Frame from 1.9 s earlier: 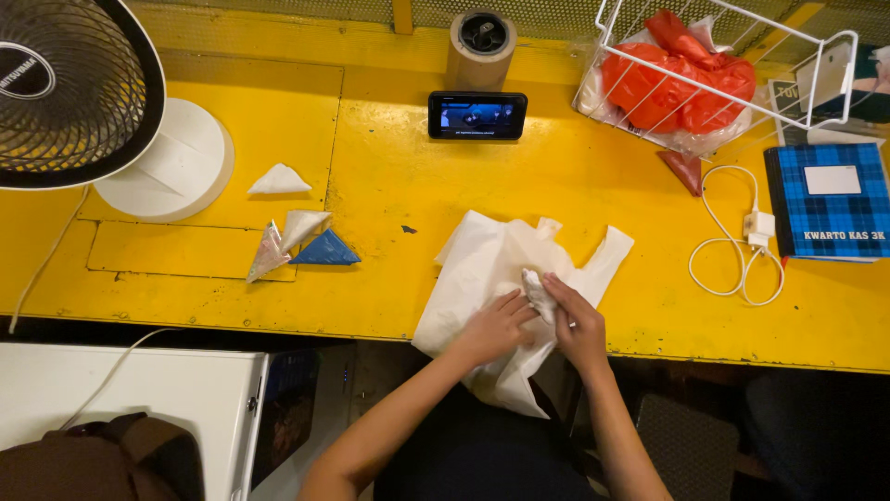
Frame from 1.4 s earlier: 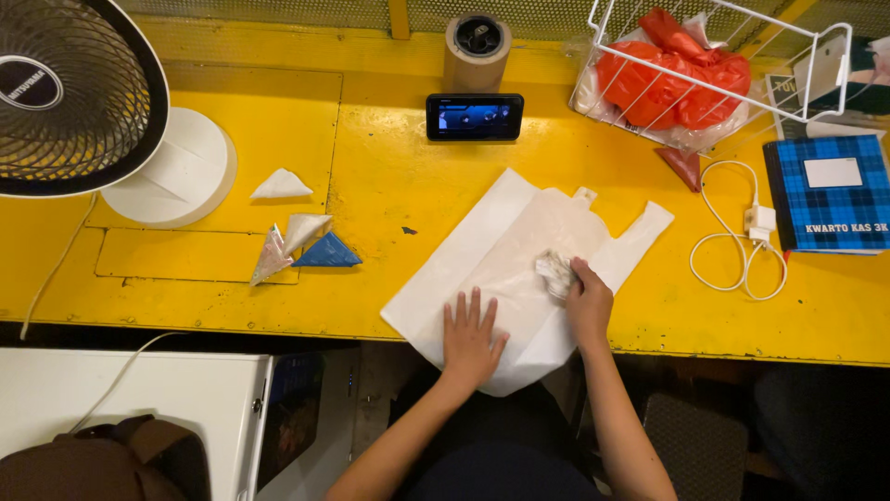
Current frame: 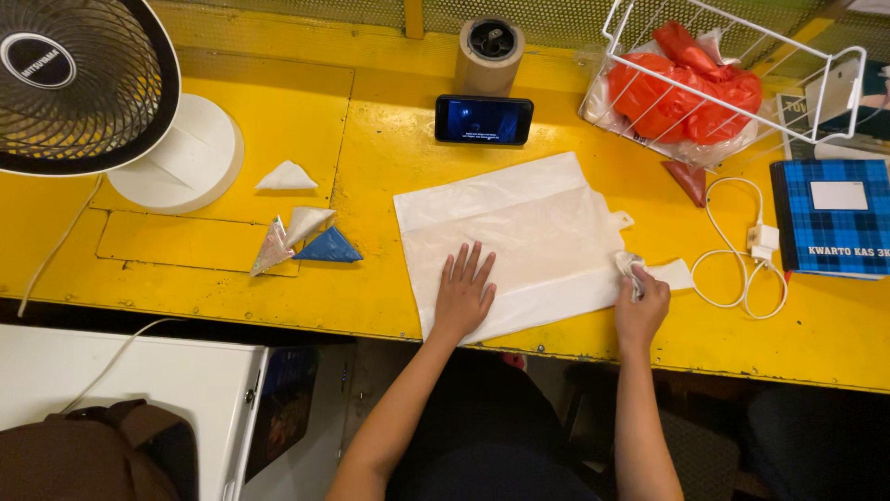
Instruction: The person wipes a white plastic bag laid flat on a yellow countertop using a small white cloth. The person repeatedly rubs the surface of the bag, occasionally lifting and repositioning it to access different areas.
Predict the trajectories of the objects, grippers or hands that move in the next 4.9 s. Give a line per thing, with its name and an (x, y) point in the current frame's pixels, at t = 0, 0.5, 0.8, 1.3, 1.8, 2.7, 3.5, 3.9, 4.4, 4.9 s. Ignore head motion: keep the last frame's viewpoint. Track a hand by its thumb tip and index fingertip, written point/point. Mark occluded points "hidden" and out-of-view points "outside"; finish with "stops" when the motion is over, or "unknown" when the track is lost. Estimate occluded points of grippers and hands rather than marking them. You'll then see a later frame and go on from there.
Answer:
white plastic bag: (510, 248) (511, 246) (507, 246) (515, 249) (515, 248) (525, 235) stops
small white cloth: (630, 270) (519, 289) (607, 271) (643, 277) (647, 279) (647, 281) (539, 307) (492, 330) (564, 316) (631, 303)
left hand: (492, 286)/(492, 253) (492, 285)/(492, 251) (492, 285)/(491, 253) (476, 344)/(481, 299) (470, 338)/(479, 311) (467, 322)/(465, 312) (468, 304)/(463, 302) (465, 327)/(466, 297) (450, 327)/(464, 290) (448, 326)/(467, 292)
right hand: (625, 279)/(636, 265) (520, 305)/(512, 290) (603, 287)/(603, 272) (636, 296)/(643, 279) (638, 296)/(646, 281) (638, 297)/(647, 281) (546, 329)/(546, 311) (484, 327)/(484, 317) (506, 320)/(505, 311) (606, 300)/(608, 292)

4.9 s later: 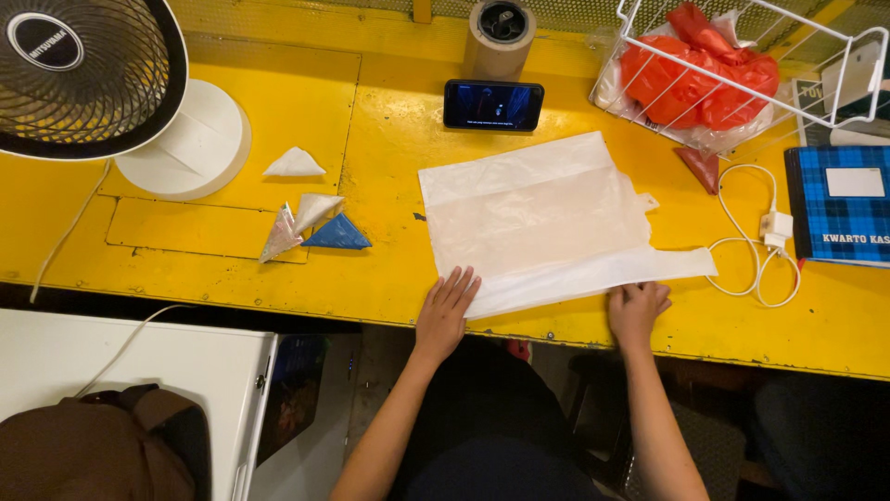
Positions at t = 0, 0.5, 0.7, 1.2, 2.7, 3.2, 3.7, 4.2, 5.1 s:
small white cloth: (644, 291) (703, 280) hidden hidden hidden hidden (675, 275) (661, 278) (636, 284)
right hand: (615, 288)/(617, 280) (692, 277)/(693, 271) (659, 281)/(665, 273) (505, 312)/(504, 304) (480, 317)/(476, 310) (538, 301)/(535, 292) (662, 279)/(659, 270) (640, 282)/(640, 272) (623, 291)/(622, 283)

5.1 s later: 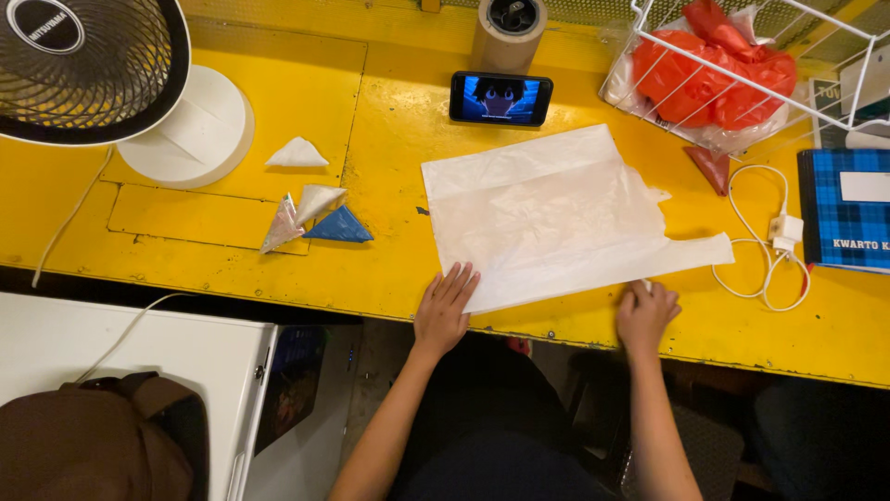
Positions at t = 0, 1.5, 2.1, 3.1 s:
white plastic bag: (542, 217) (548, 224) (524, 238) (519, 239)
small white cloth: (644, 287) (608, 267) (745, 282) (748, 280)
left hand: (463, 310)/(476, 273) (485, 311)/(481, 273) (457, 313)/(454, 275) (424, 294)/(429, 290)
right hand: (630, 294)/(629, 285) (616, 291)/(611, 270) (673, 278)/(715, 254) (576, 315)/(567, 295)

